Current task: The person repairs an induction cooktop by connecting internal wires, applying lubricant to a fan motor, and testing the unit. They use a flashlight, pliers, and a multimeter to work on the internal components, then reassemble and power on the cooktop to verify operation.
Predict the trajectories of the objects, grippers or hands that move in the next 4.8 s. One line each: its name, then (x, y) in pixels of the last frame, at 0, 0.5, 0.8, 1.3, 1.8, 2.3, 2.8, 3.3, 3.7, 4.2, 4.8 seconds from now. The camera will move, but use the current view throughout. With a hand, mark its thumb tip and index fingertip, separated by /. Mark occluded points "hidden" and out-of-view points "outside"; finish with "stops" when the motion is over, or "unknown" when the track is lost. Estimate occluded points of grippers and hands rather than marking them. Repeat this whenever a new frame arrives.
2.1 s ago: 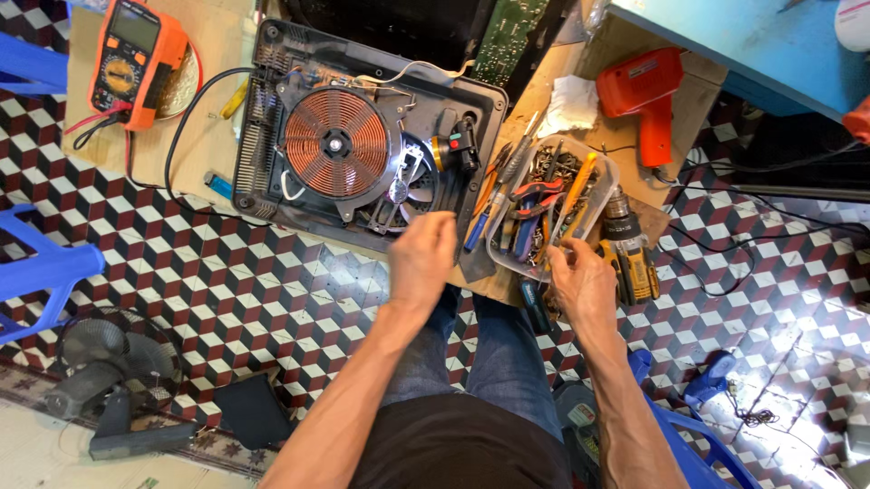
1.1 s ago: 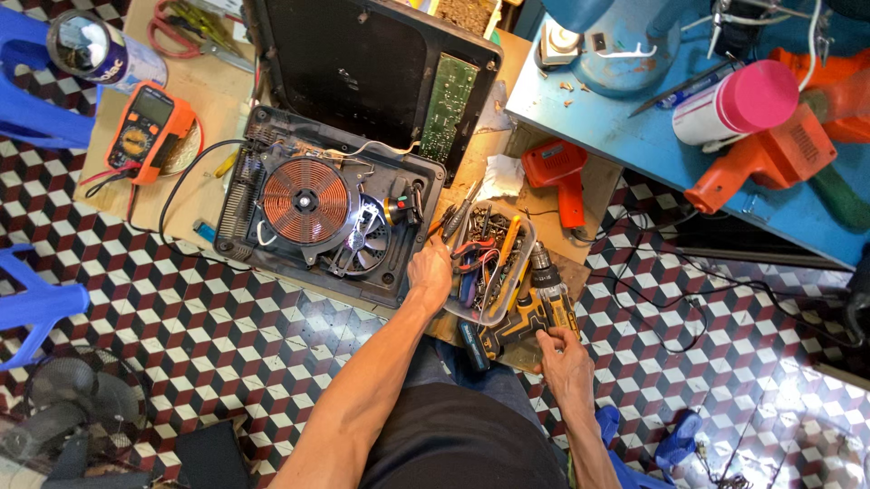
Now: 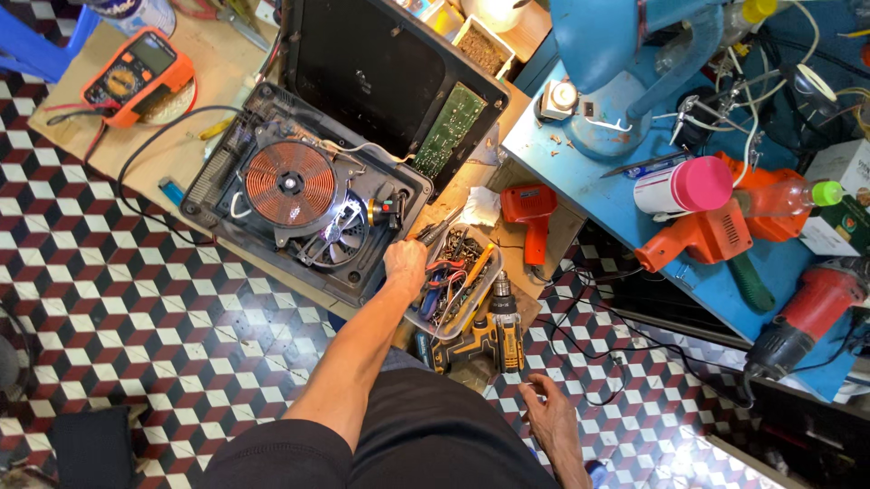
metal tweezers: hidden hidden hidden hidden hidden hidden (442, 176) (352, 277) (360, 255) (346, 258) (339, 259)
dark-handled screwdriver: (442, 225) (442, 225) (434, 225) (465, 199) stops
left hand: (411, 264)/(415, 259) (415, 264)/(418, 262) (415, 263)/(419, 243) (438, 235)/(437, 234) (434, 213)/(433, 214) (429, 210)/(428, 209) (459, 176)/(451, 179) (358, 285)/(357, 294) (336, 258)/(319, 243) (328, 251)/(319, 246) (319, 246)/(314, 248)
right hand: (523, 386)/(531, 377) (517, 383)/(524, 373) (516, 384)/(524, 376) (513, 395)/(520, 386) (493, 412)/(501, 404) (491, 441)/(498, 434) (517, 383)/(516, 376) (362, 303)/(364, 273) (365, 273)/(371, 256) (351, 277)/(356, 262) (344, 275)/(347, 261)

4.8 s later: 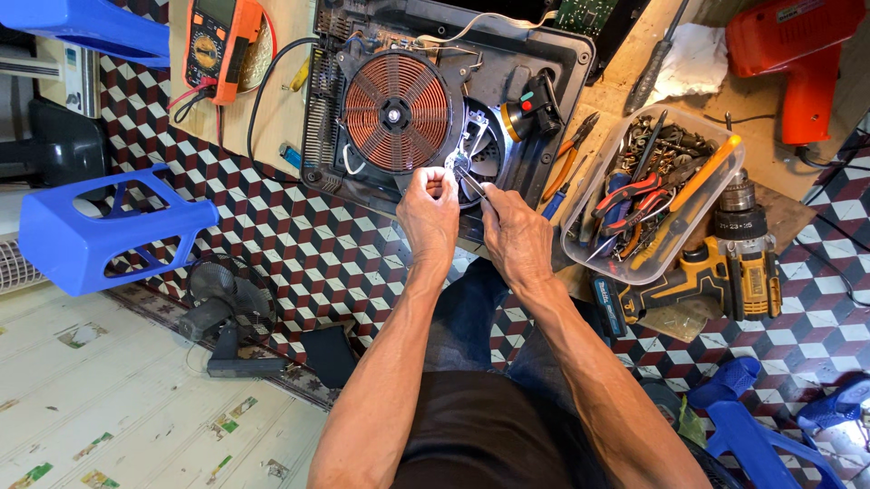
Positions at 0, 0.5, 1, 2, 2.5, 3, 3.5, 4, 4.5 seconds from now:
metal tweezers: (474, 186) (475, 186) (491, 185) (470, 184) (468, 184) (465, 183) (468, 184) (496, 211) (503, 205)
right hand: (485, 205)/(485, 187) (484, 206)/(485, 187) (501, 208)/(502, 189) (480, 206)/(482, 188) (477, 205)/(478, 190) (475, 204)/(479, 196) (485, 205)/(481, 193) (503, 215)/(495, 206) (513, 214)/(501, 206)

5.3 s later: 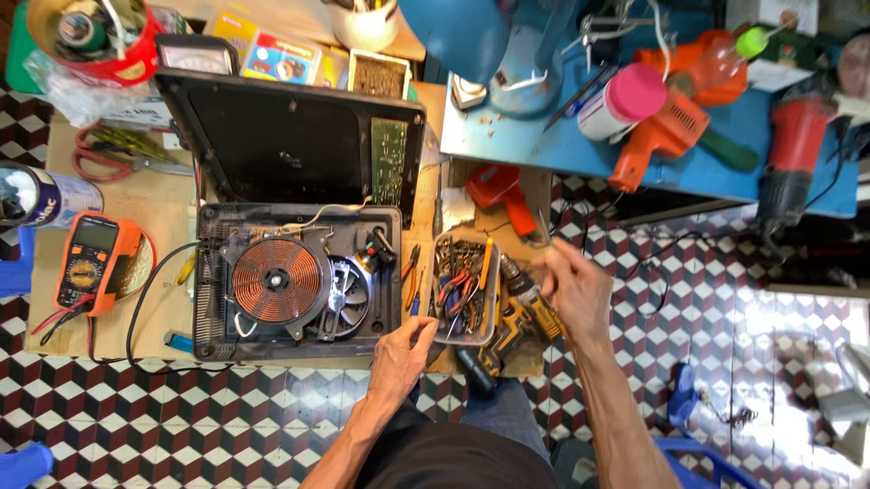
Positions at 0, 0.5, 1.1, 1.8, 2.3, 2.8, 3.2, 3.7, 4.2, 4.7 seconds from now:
metal tweezers: (546, 234) (536, 136) (543, 132) (585, 144) (585, 144) hidden hidden hidden hidden hidden
clear oil bottle with green cap: (715, 62) (715, 62) (715, 62) (715, 62) (654, 138) (585, 224) (409, 330) (390, 333) (386, 331) (383, 331)
left hand: (432, 325)/(430, 319) (421, 353)/(419, 348) (448, 354)/(442, 351) (469, 323)/(468, 324) (454, 334)/(450, 333) (352, 318)/(332, 315) (350, 307)/(337, 308) stops
right hand: (550, 253)/(543, 245) (544, 156)/(531, 136) (549, 153)/(536, 125) (639, 180)/(636, 174) unknown

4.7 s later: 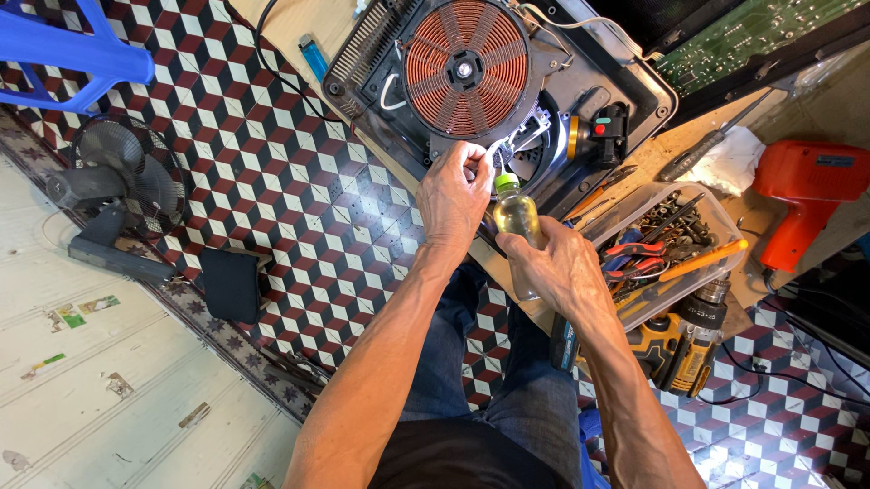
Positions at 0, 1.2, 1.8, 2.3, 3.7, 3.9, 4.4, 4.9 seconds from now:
clear oil bottle with green cap: (518, 228) (515, 228) (516, 228) (515, 227) (518, 228) (518, 231) (535, 252) outside
left hand: (491, 157)/(480, 158) (490, 159)/(481, 161) (490, 158)/(481, 160) (491, 159)/(481, 160) (491, 157)/(481, 160) (491, 158)/(481, 159) (486, 156)/(477, 157) (420, 157)/(399, 134)
right hand: (505, 240)/(525, 240) (505, 236)/(525, 244) (504, 236)/(526, 240) (505, 236)/(525, 246) (507, 237)/(529, 241) (506, 239)/(532, 237) (523, 266)/(537, 236) outside

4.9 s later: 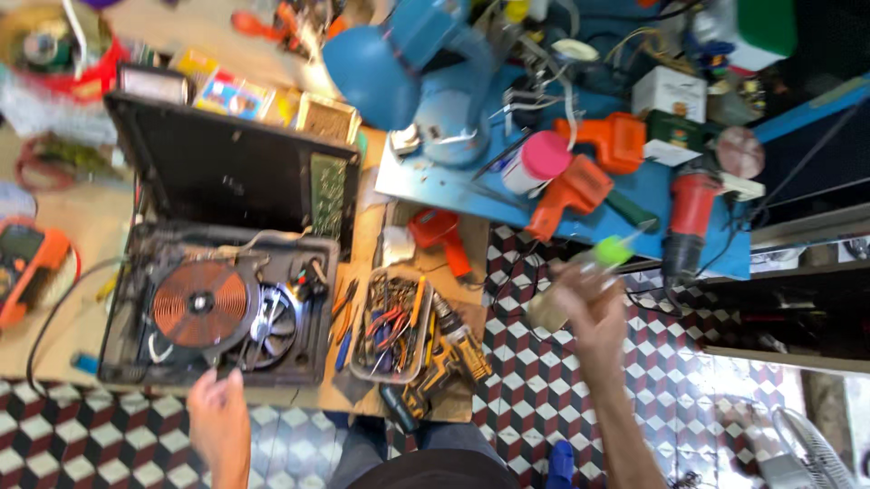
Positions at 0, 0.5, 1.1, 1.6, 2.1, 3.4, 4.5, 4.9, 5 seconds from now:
clear oil bottle with green cap: (576, 287) (662, 181) (674, 173) hidden hidden hidden hidden hidden hidden
small round purple sticker: hidden hidden hidden hidden hidden (328, 342) (288, 336) stops
left hand: (238, 373)/(212, 369) (270, 398)/(250, 397) (411, 330)/(410, 326) (404, 352)/(402, 345) (372, 355)/(377, 351) (322, 348)/(330, 345) (283, 341)/(277, 344) stops
right hand: (561, 297)/(580, 268) (637, 183)/(682, 171) (470, 216)/(468, 211) (467, 186)/(467, 184) (465, 216)/(466, 223) (335, 334)/(333, 337) (295, 330)/(299, 333) stops

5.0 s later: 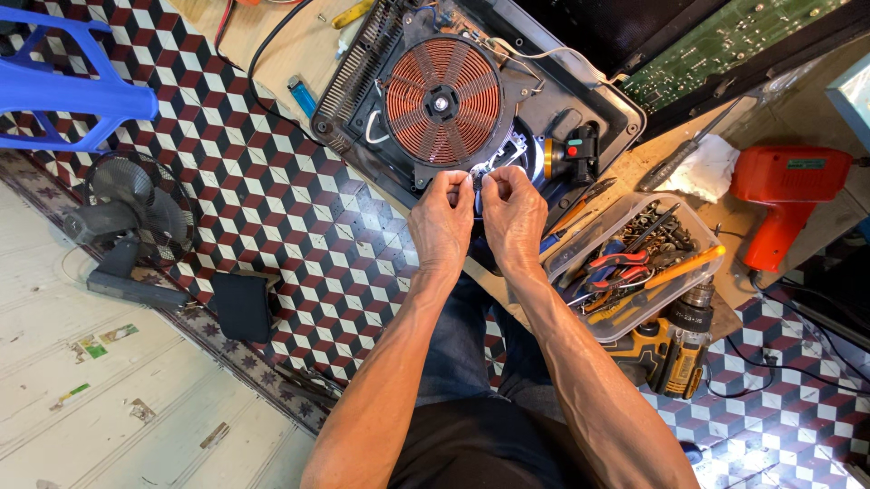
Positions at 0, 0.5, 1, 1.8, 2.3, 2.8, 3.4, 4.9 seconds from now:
left hand: (471, 180)/(464, 181) (471, 182)/(465, 182) (473, 182)/(465, 183) (472, 183)/(465, 183) (472, 185)/(465, 185) (472, 184)/(465, 185) (472, 185)/(465, 186) (492, 217)/(489, 170)
right hand: (488, 180)/(491, 182) (490, 178)/(496, 184) (488, 176)/(498, 184) (489, 177)/(496, 188) (489, 177)/(495, 188) (492, 177)/(496, 188) (490, 178)/(495, 189) (518, 192)/(512, 187)

